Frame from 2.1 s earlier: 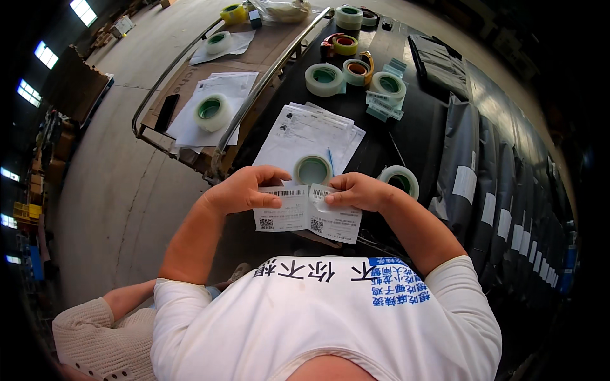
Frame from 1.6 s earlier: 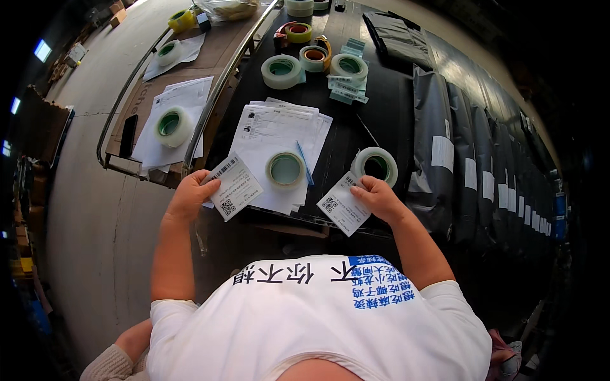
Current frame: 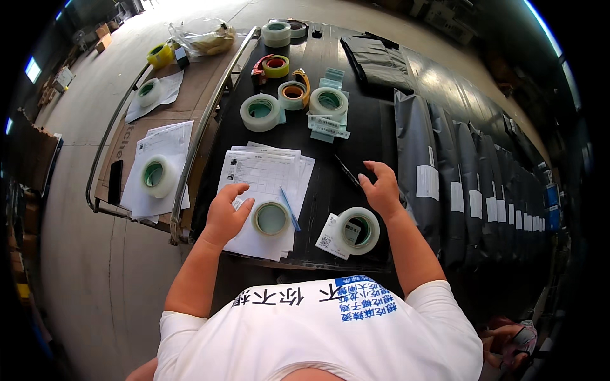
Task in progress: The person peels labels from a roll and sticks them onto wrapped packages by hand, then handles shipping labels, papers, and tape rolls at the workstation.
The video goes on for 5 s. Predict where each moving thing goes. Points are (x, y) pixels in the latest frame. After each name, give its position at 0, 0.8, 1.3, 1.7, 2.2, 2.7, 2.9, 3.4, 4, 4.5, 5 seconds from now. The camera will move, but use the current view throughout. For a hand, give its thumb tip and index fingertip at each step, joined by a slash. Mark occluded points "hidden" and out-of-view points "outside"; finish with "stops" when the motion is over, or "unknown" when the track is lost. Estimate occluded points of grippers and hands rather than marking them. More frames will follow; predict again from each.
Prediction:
clear tape roll: (328, 103) (362, 96) (376, 113) stops
bunch of blue label strips with a white label: (328, 127) (325, 118) (328, 142) (329, 148) (349, 145) (346, 148) (346, 149) (345, 161) (343, 159) (342, 166) (341, 169)
left hand: (252, 200)/(249, 187) (322, 131)/(311, 111) (327, 159)/(327, 145) (318, 165)/(313, 137) (312, 161)/(307, 131) unknown
right hand: (362, 176)/(366, 163) (357, 115)/(363, 106) (332, 140)/(337, 118) (334, 151)/(343, 131) (357, 142)/(354, 131) (354, 144)/(353, 133) (355, 144)/(353, 133) (356, 152)/(351, 147) (354, 151)/(350, 146) (356, 158)/(357, 153) (353, 160)/(352, 150)

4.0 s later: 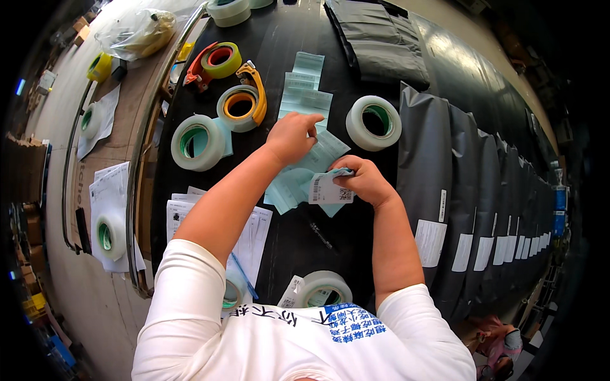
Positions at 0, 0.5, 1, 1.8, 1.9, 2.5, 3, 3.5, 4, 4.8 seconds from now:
clear tape roll: (374, 123) (374, 123) (374, 123) (374, 123) (374, 123) (374, 123) (374, 123) (374, 123) (372, 120) (291, 130)
bunch of blue label strips with a white label: (326, 187) (323, 200) (322, 203) (316, 199) (313, 200) (319, 197) (319, 196) (307, 142) (303, 138) (303, 138)
long light blue label strip: (307, 107) (307, 107) (307, 107) (307, 107) (307, 107) (307, 107) (310, 148) (146, 183) (284, 233) (153, 276)
left hand: (313, 141)/(320, 116) (294, 154)/(296, 134) (297, 165)/(309, 133) (299, 184)/(300, 161) (286, 181)/(285, 157) (300, 117)/(302, 93) (315, 113)/(317, 99) (151, 133)/(156, 120) (301, 173)/(303, 168) (150, 236)/(155, 226)
right hand: (339, 182)/(335, 174) (341, 198)/(342, 192) (335, 202)/(334, 188) (329, 198)/(329, 189) (329, 197)/(329, 189) (332, 194)/(334, 178) (331, 193)/(331, 175) (315, 132)/(310, 115) (359, 141)/(373, 121) (222, 250)/(204, 209)

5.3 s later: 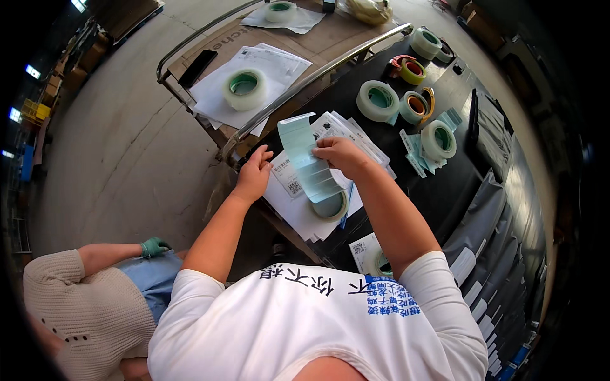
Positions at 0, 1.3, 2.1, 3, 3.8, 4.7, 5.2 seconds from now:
long light blue label strip: (309, 160) (295, 184) (299, 185) (294, 178) (271, 165) (350, 107) (463, 91)
blue pen: (347, 208) (352, 195) hidden hidden hidden hidden (375, 211)
printed paper sheet: (319, 176) (319, 176) (331, 164) (319, 165) (304, 190) (339, 160) (438, 113)
left hand: (269, 167)/(266, 149) (293, 205)/(297, 193) (295, 207)/(300, 192) (295, 208)/(302, 194) (304, 200)/(301, 184) (336, 154)/(327, 140) (431, 94)/(428, 94)
right hand: (311, 149)/(309, 148) (351, 199)/(366, 185) (360, 167)/(377, 159) (331, 156)/(332, 163) (309, 174)/(320, 171) (364, 155)/(360, 150) (441, 131)/(439, 126)

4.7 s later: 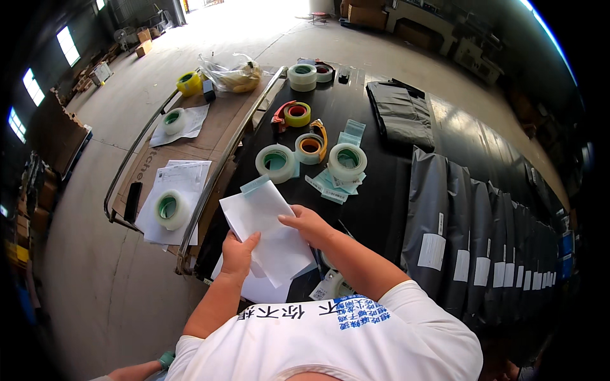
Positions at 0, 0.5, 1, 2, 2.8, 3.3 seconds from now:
long light blue label strip: (254, 184) (347, 104) (336, 82) hidden hidden hidden
printed paper sheet: (268, 231) (333, 141) (333, 105) (334, 116) stops
clear tape roll: (302, 73) (302, 73) (306, 69) (335, 101) stops
left hand: (261, 230)/(251, 220) (318, 129)/(319, 128) (304, 85)/(309, 82) (316, 91)/(319, 93) (268, 272)/(270, 248) (266, 270)/(270, 246)
right hand: (283, 219)/(281, 214) (344, 154)/(342, 149) (346, 115)/(350, 113) (357, 130)/(355, 126) (338, 265)/(339, 253) (335, 274)/(335, 255)

